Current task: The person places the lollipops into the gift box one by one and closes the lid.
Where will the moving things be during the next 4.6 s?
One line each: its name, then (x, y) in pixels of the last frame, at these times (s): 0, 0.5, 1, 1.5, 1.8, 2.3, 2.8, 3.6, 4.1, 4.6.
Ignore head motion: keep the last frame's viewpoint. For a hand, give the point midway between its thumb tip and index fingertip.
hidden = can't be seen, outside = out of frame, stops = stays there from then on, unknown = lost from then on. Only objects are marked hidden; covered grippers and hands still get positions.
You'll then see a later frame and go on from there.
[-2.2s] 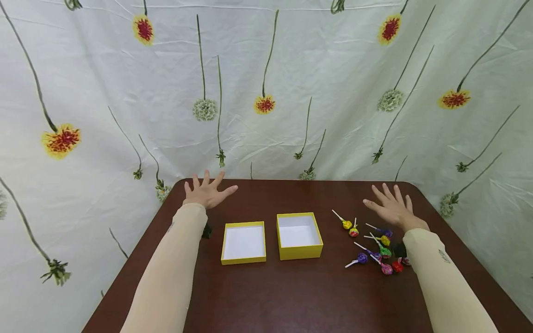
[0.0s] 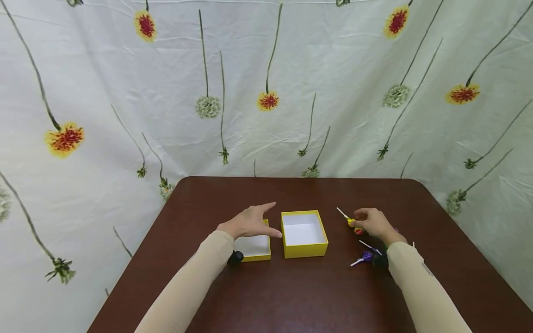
yellow lollipop: (350, 221) (350, 221) (350, 222) (351, 222) (351, 219) (355, 216) (357, 211) (351, 203) (344, 200) (335, 195)
left hand: (269, 218) (277, 226) (279, 228) unknown
right hand: (341, 220) (340, 223) (339, 224) (340, 223) (341, 222) (343, 217) (345, 210) (341, 201) (333, 197) (327, 197)

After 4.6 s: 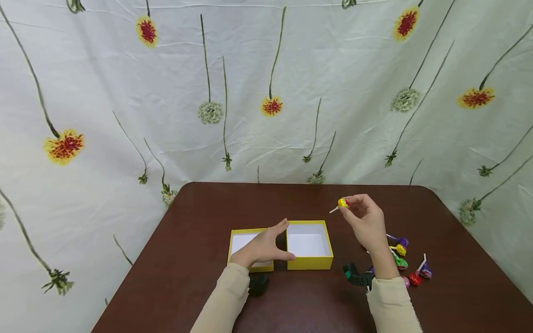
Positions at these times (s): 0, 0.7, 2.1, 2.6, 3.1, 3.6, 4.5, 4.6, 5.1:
yellow lollipop: (341, 203) (325, 208) (296, 240) (295, 249) (295, 252) stops
right hand: (333, 205) (314, 207) (283, 240) (285, 249) (284, 253) (284, 246) (328, 221) (333, 223) (351, 232)

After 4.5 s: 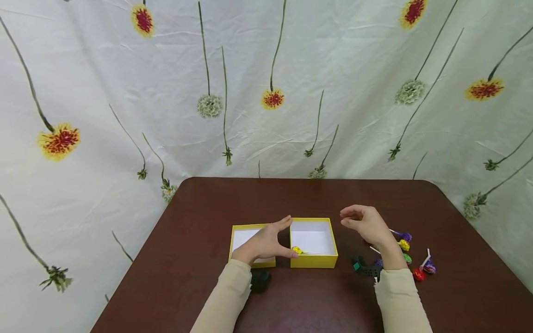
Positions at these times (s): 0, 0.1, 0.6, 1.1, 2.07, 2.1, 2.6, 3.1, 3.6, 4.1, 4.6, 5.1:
yellow and red lollipop: (370, 238) (370, 238) (370, 238) (369, 237) (366, 236) (366, 236) (366, 235) (366, 234) (360, 228) (349, 221) (332, 218) (313, 226)
right hand: (330, 217) (335, 219) (353, 228) (362, 231) (355, 234) (355, 234) (353, 234) (353, 234) (348, 228) (336, 220) (320, 219) (300, 226)

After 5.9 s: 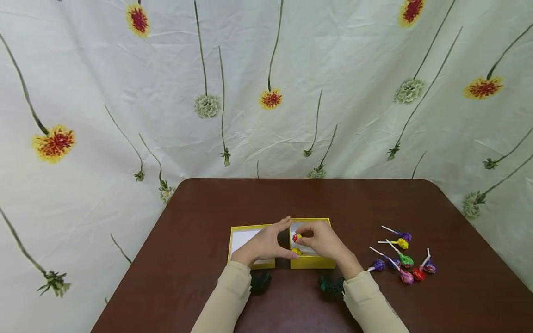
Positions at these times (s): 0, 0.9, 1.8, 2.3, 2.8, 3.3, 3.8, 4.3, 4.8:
yellow and red lollipop: (297, 238) (295, 244) (295, 251) stops
yellow lollipop: (401, 243) (401, 243) (401, 243) (401, 243) (401, 243) (401, 243) (401, 246) (398, 243) (396, 229)
right hand: (284, 238) (284, 243) (289, 233) (329, 216) (376, 221) (389, 232) (389, 242) (388, 242) (387, 228)

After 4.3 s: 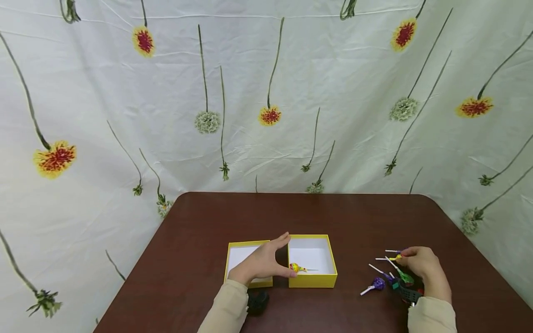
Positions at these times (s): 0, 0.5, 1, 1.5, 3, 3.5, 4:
yellow lollipop: (398, 258) (396, 244) (375, 235) (357, 232) (315, 236) (302, 249) (296, 260)
right hand: (388, 257) (387, 242) (365, 234) (346, 230) (302, 236) (290, 249) (284, 258)

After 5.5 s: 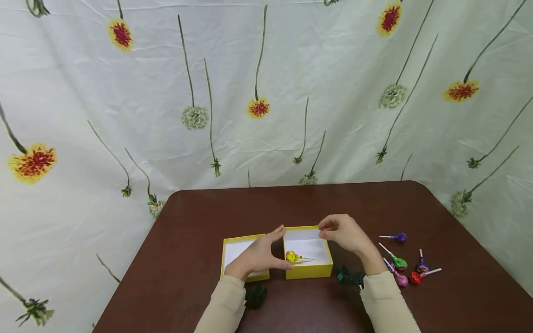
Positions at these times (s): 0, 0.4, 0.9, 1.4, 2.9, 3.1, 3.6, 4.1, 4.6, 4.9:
green lollipop: (399, 263) (399, 263) (399, 263) (397, 260) (355, 223) (345, 221) (324, 220) (301, 230) (290, 244) (290, 249)
right hand: (309, 231) (352, 228) (379, 247) (384, 257) (344, 225) (334, 222) (313, 218) (290, 232) (280, 246) (279, 248)

